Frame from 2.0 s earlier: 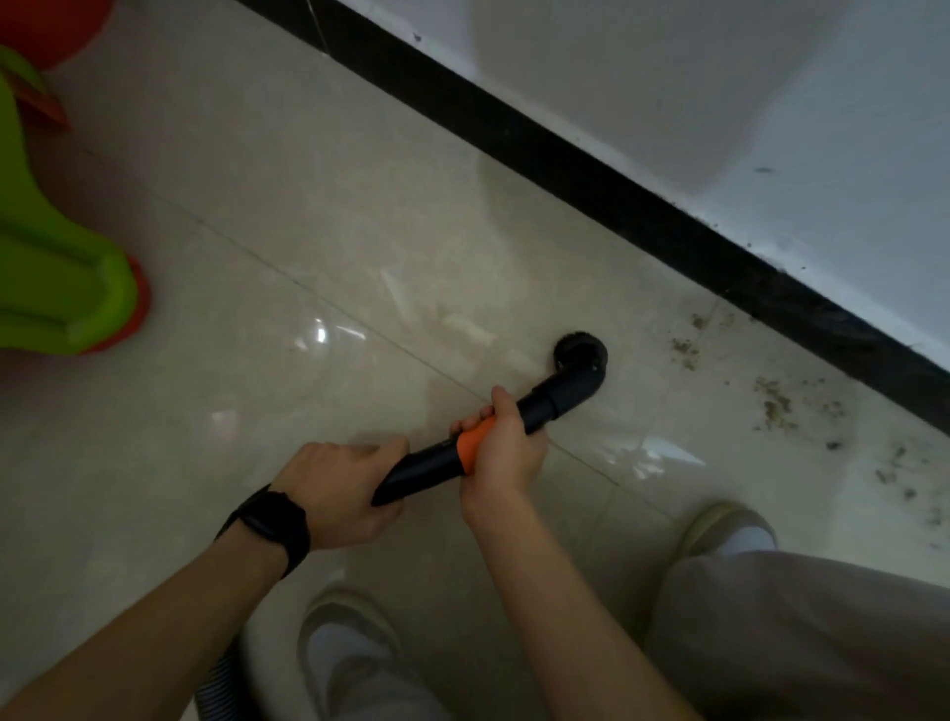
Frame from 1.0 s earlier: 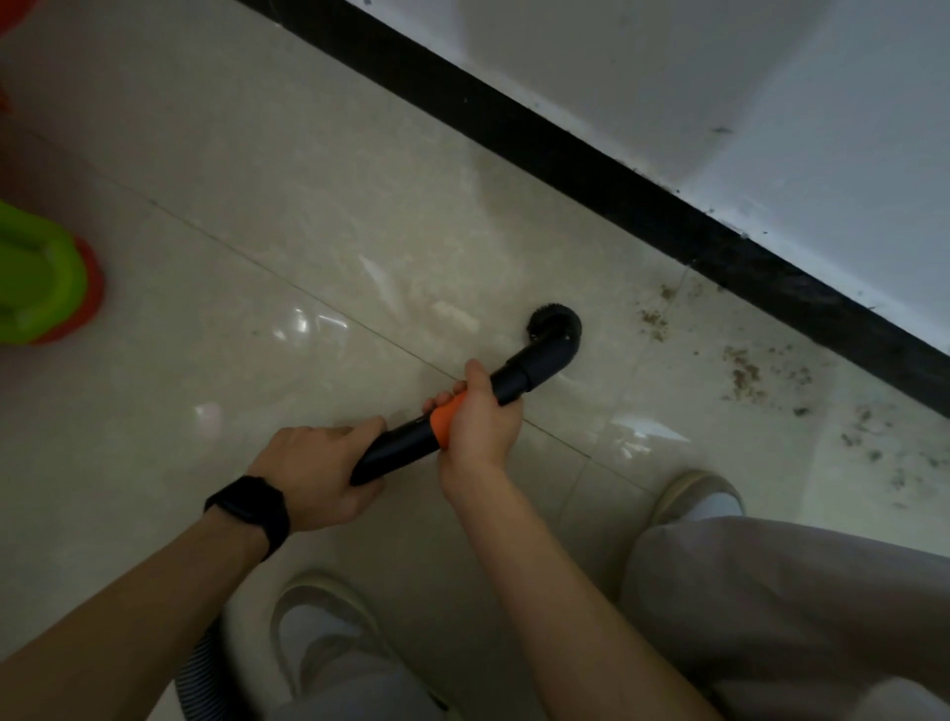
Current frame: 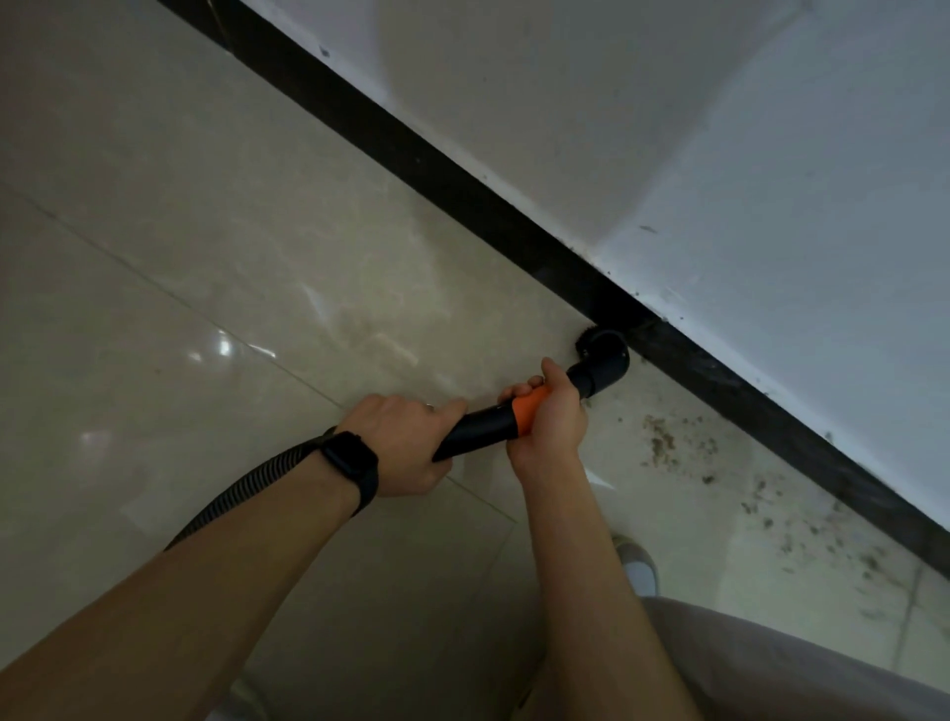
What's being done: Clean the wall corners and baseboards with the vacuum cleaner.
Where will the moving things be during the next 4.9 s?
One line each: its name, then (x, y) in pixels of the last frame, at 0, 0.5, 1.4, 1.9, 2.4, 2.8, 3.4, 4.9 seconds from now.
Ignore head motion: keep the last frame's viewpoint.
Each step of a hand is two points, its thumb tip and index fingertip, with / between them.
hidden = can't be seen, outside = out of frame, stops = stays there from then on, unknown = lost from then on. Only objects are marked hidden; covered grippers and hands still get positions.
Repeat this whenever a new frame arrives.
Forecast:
black vacuum hose wand with orange collar and round brush: (528, 409) (459, 427) (488, 467) (511, 434) (530, 398) (466, 446) (496, 499) (538, 405)
left hand: (449, 447)/(450, 417) (381, 467)/(380, 433) (405, 502)/(416, 457) (431, 474)/(434, 440) (450, 434)/(450, 407) (380, 481)/(383, 446) (410, 523)/(422, 483) (462, 441)/(466, 405)
right hand: (527, 365)/(538, 374) (473, 382)/(480, 393) (495, 420)/(500, 427) (514, 389)/(521, 396) (531, 357)/(539, 362) (472, 403)/(478, 410) (508, 454)/(513, 463) (539, 366)/(551, 373)

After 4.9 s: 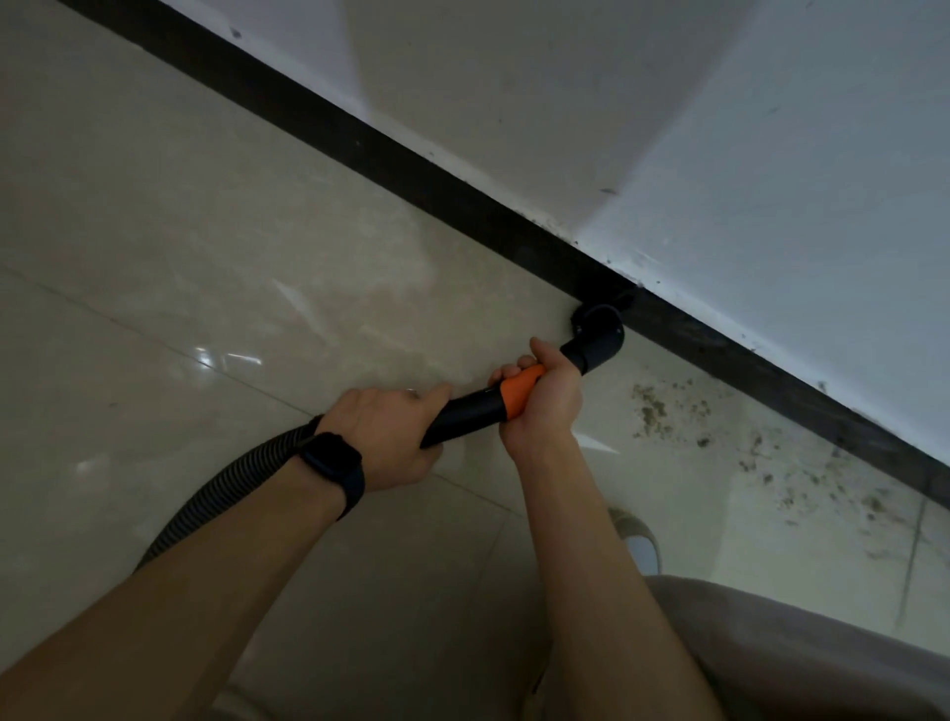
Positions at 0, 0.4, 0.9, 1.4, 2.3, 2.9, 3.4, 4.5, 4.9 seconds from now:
black vacuum hose wand with orange collar and round brush: (518, 391) (418, 373) (313, 508) (414, 404) (452, 423) (540, 518) (559, 487) (579, 410) (493, 379)
left hand: (443, 437)/(443, 400) (342, 451)/(328, 424) (222, 583)/(215, 543) (337, 479)/(324, 447) (376, 495)/(371, 465) (454, 555)/(459, 513) (475, 525)/(480, 483) (499, 440)/(502, 403) (421, 428)/(413, 399)
right hand: (516, 350)/(528, 355) (416, 327)/(429, 328) (333, 449)/(346, 455) (410, 360)/(428, 368) (459, 383)/(469, 394) (544, 474)/(554, 486) (559, 445)/(572, 454) (577, 372)/(590, 380) (493, 345)/(510, 351)

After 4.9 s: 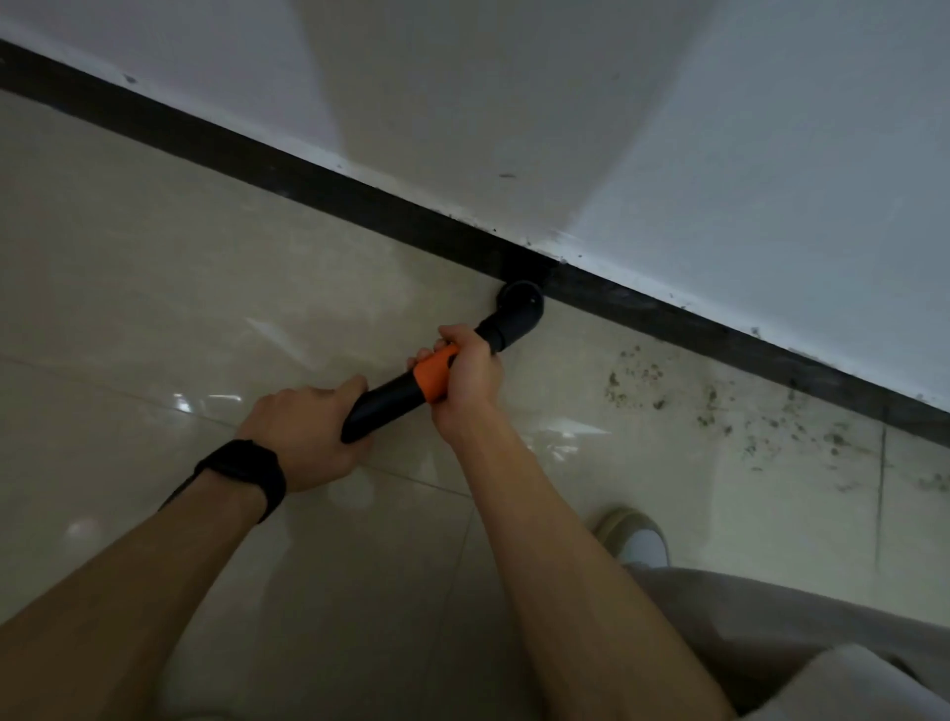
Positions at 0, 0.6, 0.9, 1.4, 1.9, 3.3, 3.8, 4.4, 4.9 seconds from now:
black vacuum hose wand with orange collar and round brush: (433, 373) (506, 501) (523, 469) (545, 449) (565, 399) (546, 481) (575, 448) (597, 405) (522, 386)
left hand: (371, 431)/(358, 404) (423, 531)/(434, 487) (443, 507)/(447, 467) (468, 484)/(470, 447) (485, 430)/(486, 396) (466, 509)/(467, 487) (492, 474)/(494, 450) (517, 437)/(515, 411) (452, 429)/(446, 409)
right hand: (429, 340)/(445, 343) (509, 456)/(517, 467) (523, 427)/(531, 436) (544, 411)/(553, 419) (560, 362)/(571, 368) (548, 442)/(560, 451) (574, 410)/(585, 418) (591, 370)/(603, 376) (520, 353)/(536, 359)

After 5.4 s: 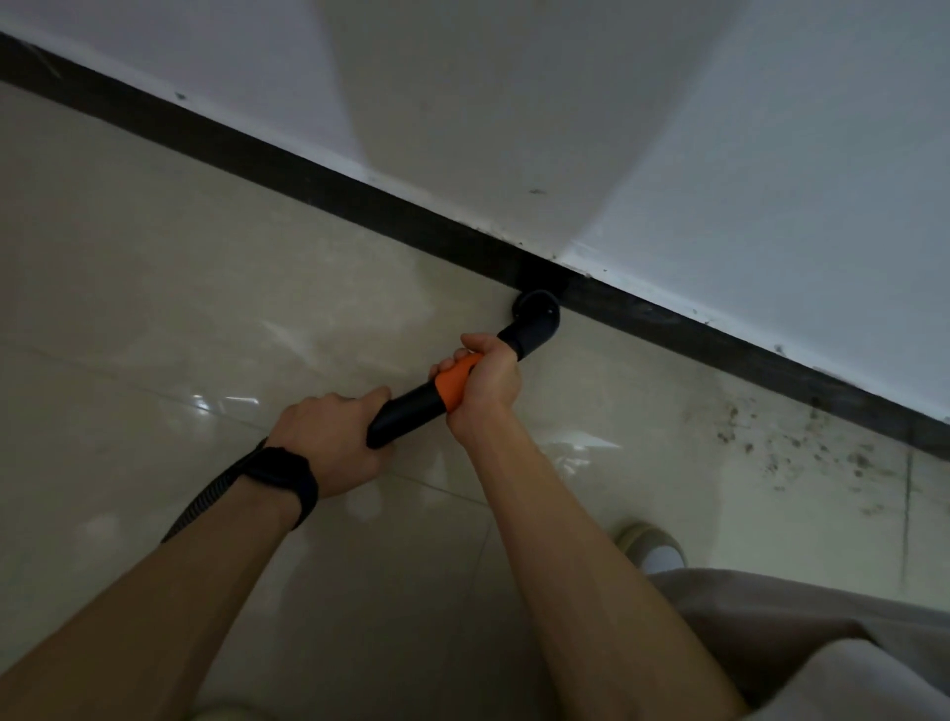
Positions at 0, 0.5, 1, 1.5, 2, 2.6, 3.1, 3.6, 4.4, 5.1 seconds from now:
black vacuum hose wand with orange collar and round brush: (454, 382) (354, 359) (232, 381) hidden hidden hidden hidden hidden (831, 605) (829, 629)
left hand: (388, 438)/(377, 419) (302, 438)/(280, 424) (185, 677)/(135, 647) unknown
right hand: (449, 349)/(466, 350) (327, 314)/(339, 337) (151, 409)/(184, 395) unknown

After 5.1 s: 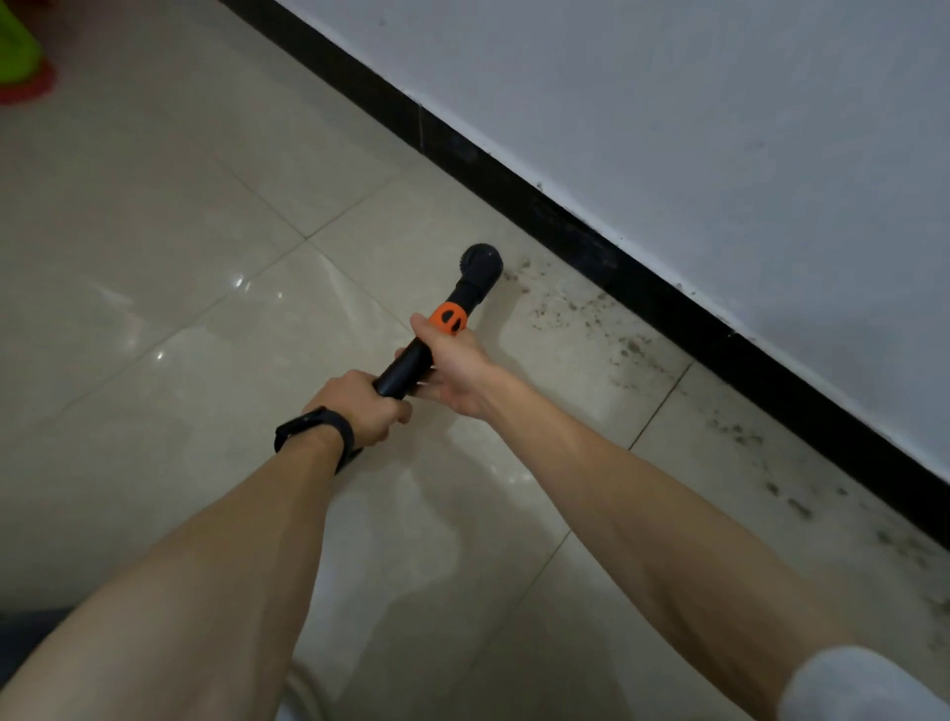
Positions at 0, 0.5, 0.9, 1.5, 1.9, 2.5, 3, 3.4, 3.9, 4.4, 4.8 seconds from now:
black vacuum hose wand with orange collar and round brush: (448, 320) (449, 337) (457, 325) (484, 288) (476, 259) (399, 322) (408, 342) (439, 307) (489, 279) (501, 267) (499, 277)
left hand: (408, 412)/(392, 413) (401, 415)/(395, 412) (416, 400)/(411, 399) (447, 353)/(435, 342) (444, 333)/(435, 329) (363, 386)/(354, 384) (365, 411)/(353, 399) (411, 387)/(397, 380) (451, 357)/(443, 351) (467, 340)/(459, 333) (469, 345)/(464, 337)
right hand: (409, 322)/(419, 336) (415, 337)/(420, 348) (425, 322)/(427, 337) (460, 287)/(453, 305) (455, 261)/(453, 277) (391, 299)/(409, 310) (392, 313)/(409, 333) (417, 292)/(430, 312) (458, 279)/(461, 295) (475, 266)/(478, 283) (487, 262)/(487, 273)

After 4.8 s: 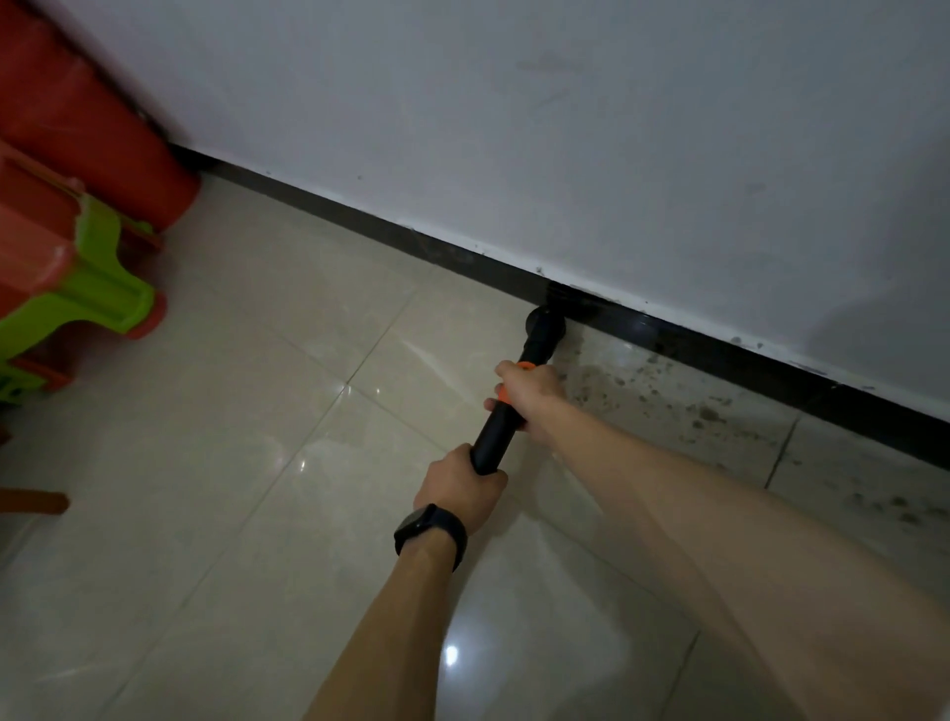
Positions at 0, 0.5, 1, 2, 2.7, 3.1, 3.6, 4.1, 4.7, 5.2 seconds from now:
black vacuum hose wand with orange collar and round brush: (515, 385) (459, 512) (510, 537) (486, 510) (501, 461) (527, 420) (489, 398) (462, 389) (489, 408) (459, 518)
left hand: (497, 473)/(489, 466) (421, 611)/(409, 603) (465, 639)/(455, 632) (449, 593)/(442, 588) (474, 543)/(469, 537) (502, 501)/(497, 494) (487, 481)/(480, 475) (475, 474)/(466, 473) (481, 497)/(475, 492) (422, 609)/(418, 597)
right hand: (502, 370)/(507, 378) (463, 464)/(474, 476) (521, 488)/(529, 496) (484, 473)/(491, 477) (495, 425)/(501, 428) (516, 389)/(523, 391) (484, 369)/(489, 367) (455, 360)/(459, 359) (494, 372)/(500, 374) (461, 475)/(465, 481)

